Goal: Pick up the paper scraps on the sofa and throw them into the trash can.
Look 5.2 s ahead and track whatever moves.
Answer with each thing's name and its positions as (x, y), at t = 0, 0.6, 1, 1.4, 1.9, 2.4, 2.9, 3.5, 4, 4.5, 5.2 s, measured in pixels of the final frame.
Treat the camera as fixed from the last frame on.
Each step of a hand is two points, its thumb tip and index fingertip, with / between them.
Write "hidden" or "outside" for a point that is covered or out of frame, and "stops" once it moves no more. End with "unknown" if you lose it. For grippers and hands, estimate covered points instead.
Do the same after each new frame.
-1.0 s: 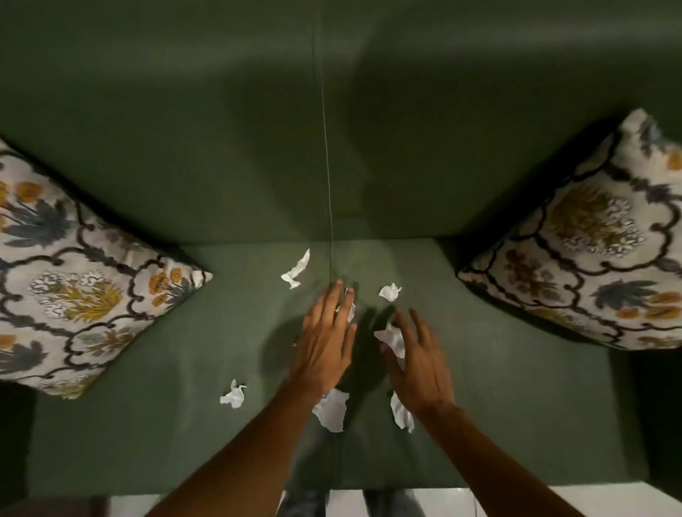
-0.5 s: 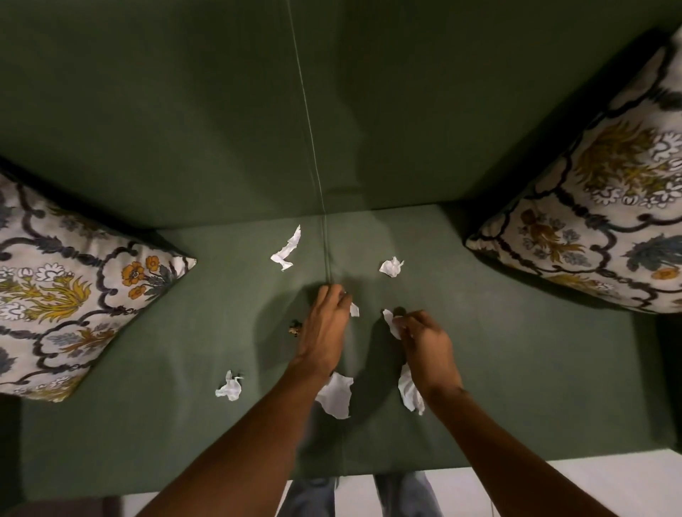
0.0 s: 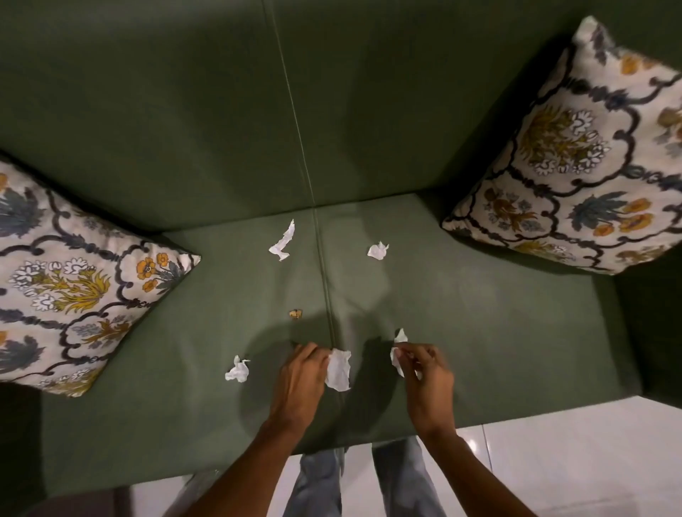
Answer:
flat white paper scrap: (338, 370) (339, 382) (272, 448) outside hidden hidden hidden hidden hidden hidden hidden
oblong white paper scrap: (397, 359) (381, 374) (305, 435) outside hidden hidden hidden hidden hidden hidden hidden
twisted white paper wad: (238, 370) (238, 370) (238, 370) (238, 370) (238, 370) (238, 370) (238, 370) (238, 370) (250, 368) (290, 255) (286, 311)
long white paper strip: (283, 242) (283, 242) (283, 242) (283, 242) (283, 242) (283, 242) (283, 242) (283, 242) (283, 242) (283, 237) (295, 297)
small white paper ball: (377, 250) (377, 250) (377, 250) (377, 250) (377, 250) (377, 250) (377, 250) (377, 250) (377, 250) (370, 254) (344, 292)
left hand: (324, 381)/(327, 366) (332, 383)/(334, 373) (268, 445)/(266, 446) outside outside outside outside (250, 390)/(236, 366) (243, 374)/(247, 368) (284, 259)/(287, 253) (286, 310)/(286, 297)
right hand: (401, 357)/(397, 350) (388, 367)/(385, 363) (302, 422)/(301, 423) outside outside outside outside/(177, 499) (300, 350)/(296, 321) (301, 334)/(298, 330) (350, 253)/(352, 253) (328, 292)/(326, 292)

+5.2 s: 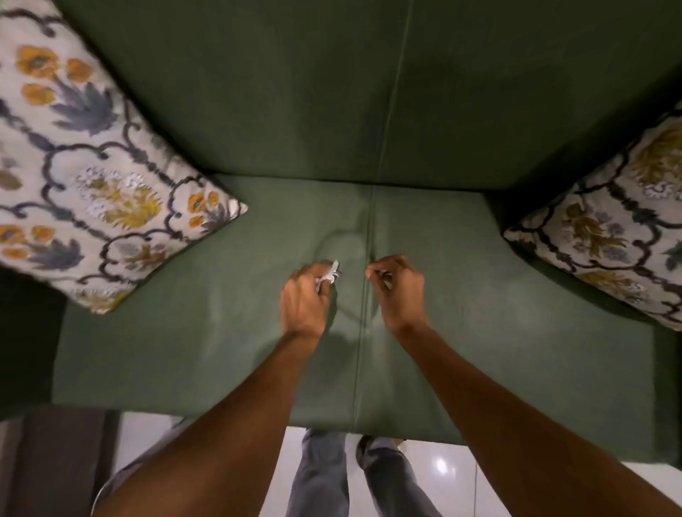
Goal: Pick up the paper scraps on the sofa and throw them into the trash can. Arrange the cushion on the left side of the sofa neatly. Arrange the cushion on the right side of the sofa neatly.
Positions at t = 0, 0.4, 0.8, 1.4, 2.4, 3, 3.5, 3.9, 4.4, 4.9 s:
twisted white paper wad: (324, 281) (245, 344) hidden hidden hidden hidden hidden hidden hidden hidden
long white paper strip: (334, 271) (255, 328) (132, 474) outside hidden hidden hidden hidden hidden hidden
small white paper ball: (386, 277) (305, 326) (170, 440) outside hidden hidden hidden hidden hidden hidden
floral patterned cushion: (91, 176) (91, 176) (91, 176) (91, 176) (91, 176) (64, 167) (102, 154) (219, 141) (200, 163) (200, 163)
left hand: (326, 280)/(328, 267) (244, 347)/(248, 339) (116, 482)/(115, 474) outside (113, 385)/(96, 376) (35, 253)/(22, 266) outside/(21, 194) (60, 149)/(95, 161) (205, 227)/(238, 270) (525, 224)/(452, 215)
right hand: (374, 272)/(371, 272) (288, 330)/(283, 325) (150, 459)/(144, 452) outside (185, 383)/(184, 343) (87, 218)/(170, 174) (93, 187)/(184, 147) (188, 196)/(256, 165) (299, 239)/(373, 218) (572, 279)/(622, 289)

